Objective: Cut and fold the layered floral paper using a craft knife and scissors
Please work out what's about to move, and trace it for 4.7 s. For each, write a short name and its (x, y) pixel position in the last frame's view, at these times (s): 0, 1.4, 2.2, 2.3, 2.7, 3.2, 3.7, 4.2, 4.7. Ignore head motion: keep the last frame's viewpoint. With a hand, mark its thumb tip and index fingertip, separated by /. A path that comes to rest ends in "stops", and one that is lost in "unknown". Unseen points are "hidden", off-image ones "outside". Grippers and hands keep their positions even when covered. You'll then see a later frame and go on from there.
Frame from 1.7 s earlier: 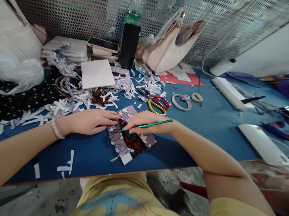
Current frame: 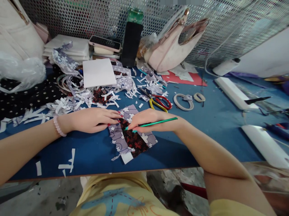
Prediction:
green craft knife: (152, 124) (158, 124) (159, 124) (162, 122) (148, 125) (152, 126) (151, 124) (146, 125) (156, 121)
right hand: (134, 130)/(128, 133) (139, 130)/(134, 132) (140, 130)/(134, 131) (142, 130)/(136, 132) (132, 134)/(124, 134) (134, 132)/(127, 134) (134, 132)/(127, 132) (129, 133)/(124, 132) (139, 130)/(132, 131)

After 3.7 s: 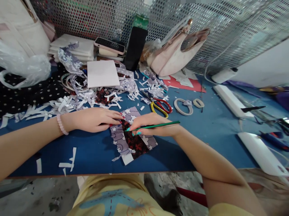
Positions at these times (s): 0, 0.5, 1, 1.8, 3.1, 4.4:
green craft knife: (154, 126) (149, 127) (159, 124) (157, 127) (153, 129) (162, 125)
right hand: (136, 133)/(128, 133) (132, 134)/(126, 133) (142, 131)/(134, 133) (138, 133)/(129, 133) (135, 135)/(128, 136) (142, 131)/(136, 134)

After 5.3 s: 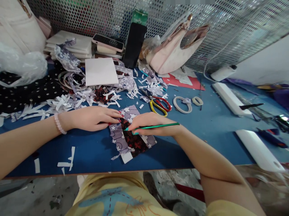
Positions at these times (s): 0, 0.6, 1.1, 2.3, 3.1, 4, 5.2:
green craft knife: (153, 127) (159, 124) (156, 125) (163, 144) (157, 138) (158, 130) (153, 129)
layered floral paper: (132, 134) (132, 134) (132, 135) (128, 120) (127, 120) (133, 137) (133, 137)
left hand: (110, 123)/(120, 125) (110, 124)/(120, 125) (110, 124)/(120, 125) (108, 122)/(113, 115) (108, 122)/(113, 115) (112, 132)/(120, 129) (112, 121)/(118, 118)
right hand: (134, 134)/(127, 134) (138, 130)/(132, 132) (136, 130)/(131, 133) (142, 132)/(140, 141) (138, 129)/(134, 134) (144, 141)/(133, 140) (133, 134)/(127, 137)

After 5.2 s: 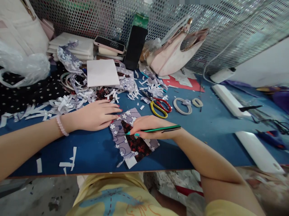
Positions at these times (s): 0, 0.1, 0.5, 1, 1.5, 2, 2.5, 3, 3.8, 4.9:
green craft knife: (154, 130) (155, 131) (157, 132) (159, 133) (159, 131) (153, 131) (152, 128) (154, 125) (161, 128) (161, 160)
left hand: (113, 121)/(119, 118) (113, 120)/(119, 115) (111, 123)/(121, 118) (111, 126)/(122, 116) (112, 126)/(122, 122) (115, 124)/(121, 122) (115, 125)/(122, 122) (115, 124)/(121, 121) (114, 124)/(121, 121) (115, 132)/(122, 120)
right hand: (135, 135)/(129, 137) (136, 135)/(129, 138) (138, 136)/(131, 140) (139, 136)/(133, 141) (139, 138)/(133, 140) (136, 142)/(128, 140) (136, 137)/(128, 137) (140, 136)/(132, 136) (141, 134)/(137, 140) (144, 142)/(135, 144)

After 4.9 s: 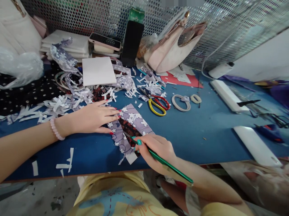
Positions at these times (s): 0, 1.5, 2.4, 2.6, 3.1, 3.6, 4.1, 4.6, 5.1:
green craft knife: (159, 158) (165, 153) (158, 147) (155, 148) (179, 153) (172, 153) (164, 156) (179, 173) (142, 151)
right hand: (142, 141)/(133, 143) (142, 135)/(140, 147) (141, 133)/(133, 137) (137, 134)/(134, 141) (149, 140)/(155, 159) (145, 140)/(147, 152) (145, 142)/(138, 145) (152, 155)/(149, 163) (136, 147)/(132, 147)

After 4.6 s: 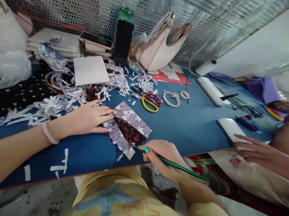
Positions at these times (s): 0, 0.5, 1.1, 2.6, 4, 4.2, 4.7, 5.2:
green craft knife: (171, 164) (137, 147) (153, 148) (134, 144) (131, 138) stops
left hand: (108, 130)/(114, 118) (108, 129)/(114, 118) (108, 129)/(115, 118) (117, 134)/(116, 136) stops
right hand: (146, 149)/(143, 158) (131, 144)/(127, 144) (139, 148)/(131, 145) (140, 144)/(134, 143) (139, 136)/(132, 136) (140, 136)/(132, 135) (141, 136)/(134, 136) (143, 134)/(136, 137)

